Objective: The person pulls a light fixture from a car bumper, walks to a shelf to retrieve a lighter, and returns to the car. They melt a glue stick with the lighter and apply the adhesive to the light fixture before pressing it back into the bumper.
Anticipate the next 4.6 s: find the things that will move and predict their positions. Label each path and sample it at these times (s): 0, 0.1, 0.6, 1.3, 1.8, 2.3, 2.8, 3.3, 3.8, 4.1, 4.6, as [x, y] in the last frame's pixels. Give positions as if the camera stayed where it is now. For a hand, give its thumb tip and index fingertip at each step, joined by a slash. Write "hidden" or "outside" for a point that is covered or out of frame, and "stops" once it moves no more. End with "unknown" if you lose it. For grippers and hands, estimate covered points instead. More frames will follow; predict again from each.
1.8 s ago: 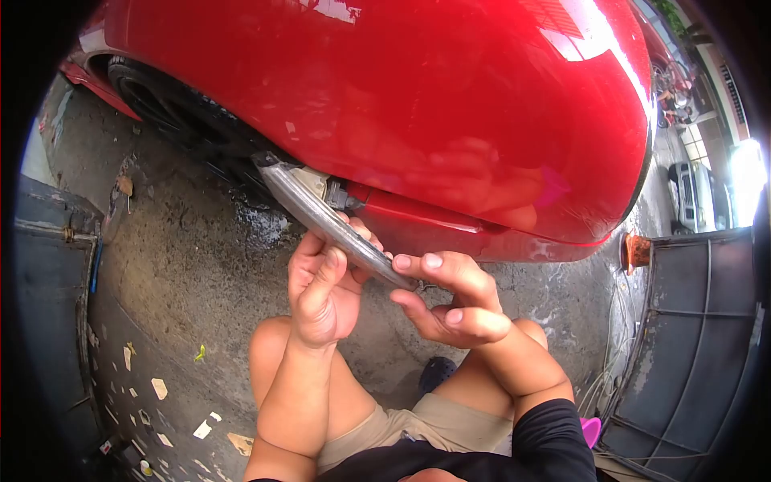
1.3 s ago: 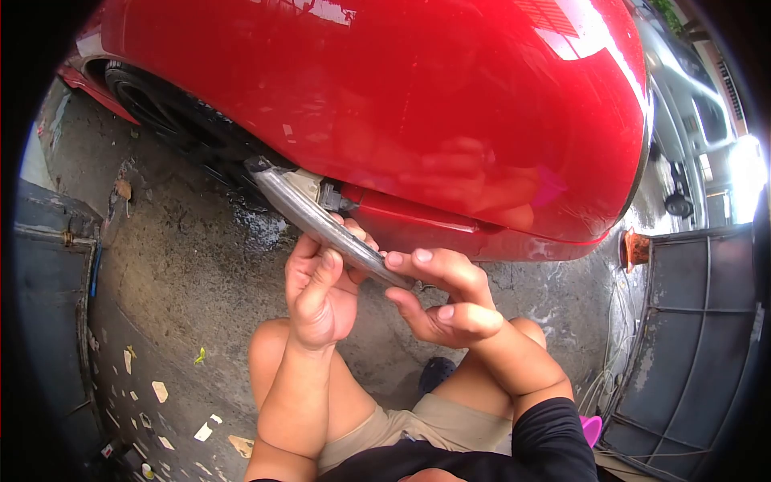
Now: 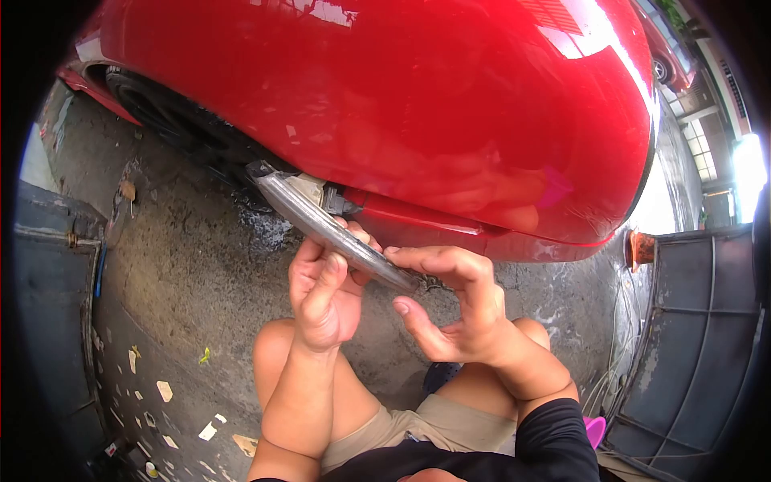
right hand: [401, 298]/[425, 254] [404, 303]/[423, 245] [403, 319]/[396, 258] [407, 317]/[398, 262] [408, 304]/[399, 261] [408, 298]/[395, 256] [412, 302]/[402, 270] [413, 297]/[425, 272] [414, 295]/[420, 272] [417, 293]/[416, 265] [419, 283]/[415, 259]

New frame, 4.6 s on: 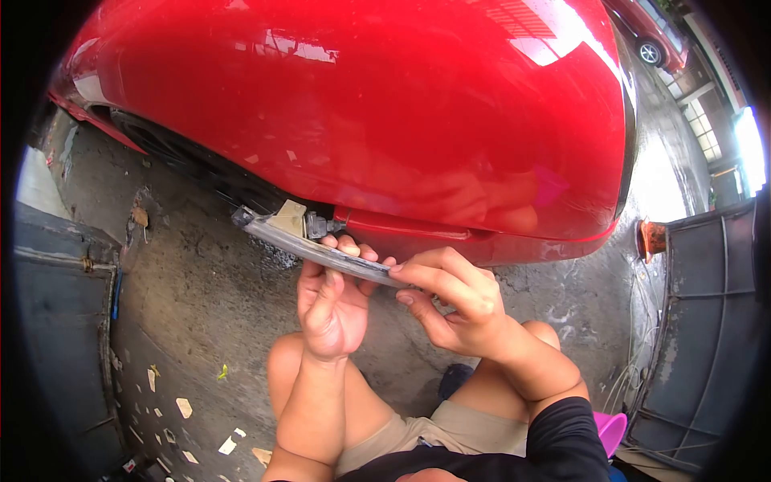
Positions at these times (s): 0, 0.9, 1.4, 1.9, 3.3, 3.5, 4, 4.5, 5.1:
left hand: [336, 278]/[331, 237] [363, 287]/[332, 232] [349, 285]/[327, 231] [342, 265]/[327, 227] [344, 269]/[330, 233] [343, 269]/[328, 232] [344, 270]/[326, 232] stops
right hand: [407, 290]/[398, 267] [407, 294]/[394, 265] [408, 292]/[395, 248] [404, 286]/[401, 264] [413, 279]/[411, 254] [412, 280]/[410, 260] [416, 281]/[402, 273] [421, 282]/[398, 271] [422, 281]/[404, 264]

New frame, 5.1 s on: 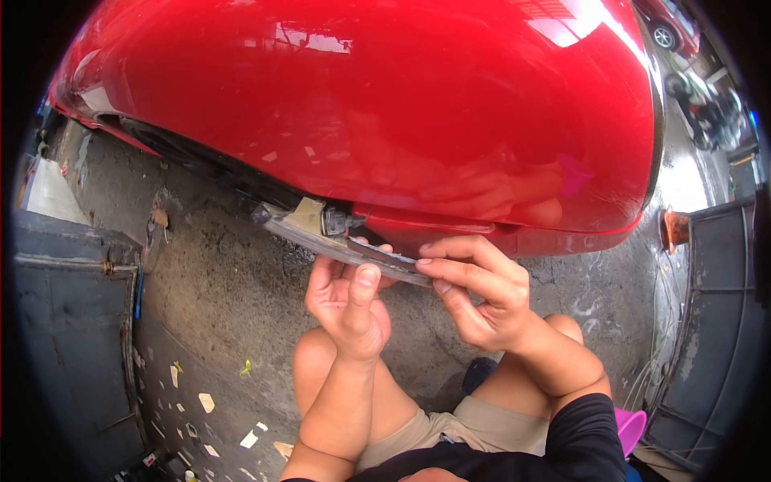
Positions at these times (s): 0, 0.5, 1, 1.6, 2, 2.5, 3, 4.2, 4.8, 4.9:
right hand: [445, 278]/[427, 261] [455, 274]/[430, 252] [457, 270]/[434, 242] [428, 291]/[402, 251] [424, 289]/[382, 253] [442, 288]/[409, 271] [455, 287]/[434, 264] [429, 273]/[400, 235] [431, 272]/[388, 235] [430, 273]/[391, 237]

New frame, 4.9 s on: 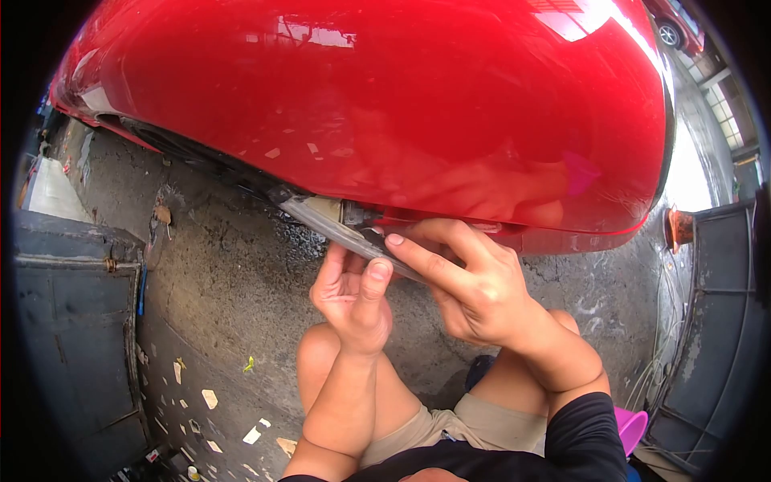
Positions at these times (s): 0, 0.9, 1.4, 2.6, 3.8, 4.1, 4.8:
clear side marker light fixture: [352, 237] [361, 245] [376, 228] [373, 223] [397, 234] [397, 234] [408, 251]
left hand: [380, 265]/[360, 223] [369, 264]/[356, 228] [371, 236]/[389, 217] [374, 229]/[375, 204] [396, 244]/[392, 219] [394, 238]/[394, 222] [420, 263]/[409, 237]
right hand: [436, 273]/[398, 237] [521, 291]/[501, 262] [541, 457]/[548, 458] [507, 432]/[521, 412] [573, 372]/[580, 362] [573, 370]/[577, 363] [533, 334]/[555, 298]

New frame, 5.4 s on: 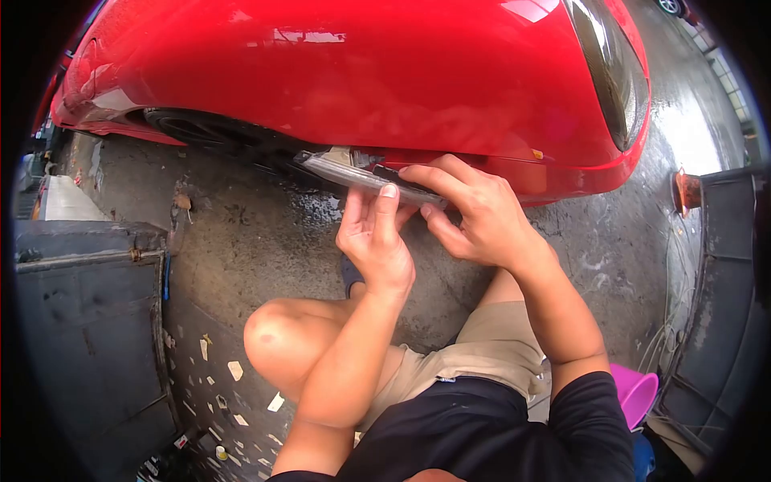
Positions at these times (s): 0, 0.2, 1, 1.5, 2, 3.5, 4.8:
right hand: [439, 210]/[414, 172] [431, 211]/[413, 173] [440, 215]/[434, 181] [452, 218]/[451, 185] [466, 213]/[437, 183] [436, 232]/[418, 170] [427, 225]/[408, 169]

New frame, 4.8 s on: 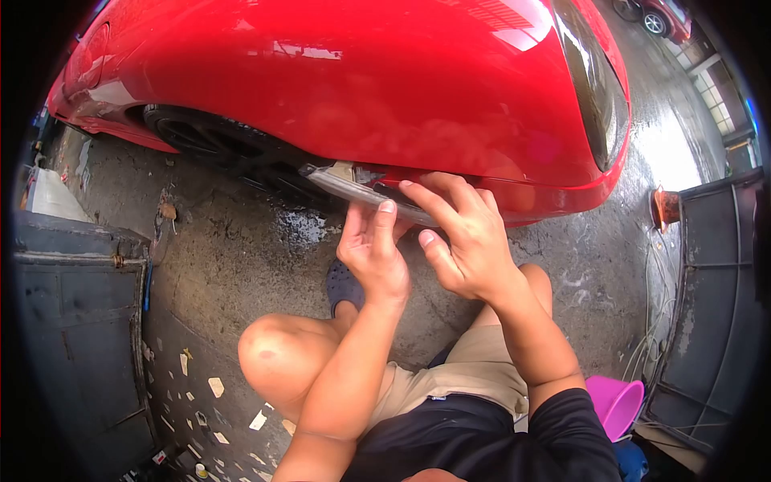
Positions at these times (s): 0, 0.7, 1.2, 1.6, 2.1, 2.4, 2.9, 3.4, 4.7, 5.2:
left hand: [385, 204]/[384, 186] [384, 205]/[382, 187] [385, 204]/[383, 189] [384, 204]/[376, 182] [383, 203]/[375, 187] [388, 216]/[384, 185] [382, 218]/[386, 186] [371, 214]/[384, 182] stops
right hand: [429, 239]/[413, 186] [457, 238]/[435, 194] [459, 235]/[429, 198] [447, 246]/[467, 182] [430, 230]/[470, 173] [437, 229]/[475, 171] [428, 230]/[430, 182] [408, 237]/[397, 185] [464, 263]/[443, 228] [442, 254]/[438, 221]

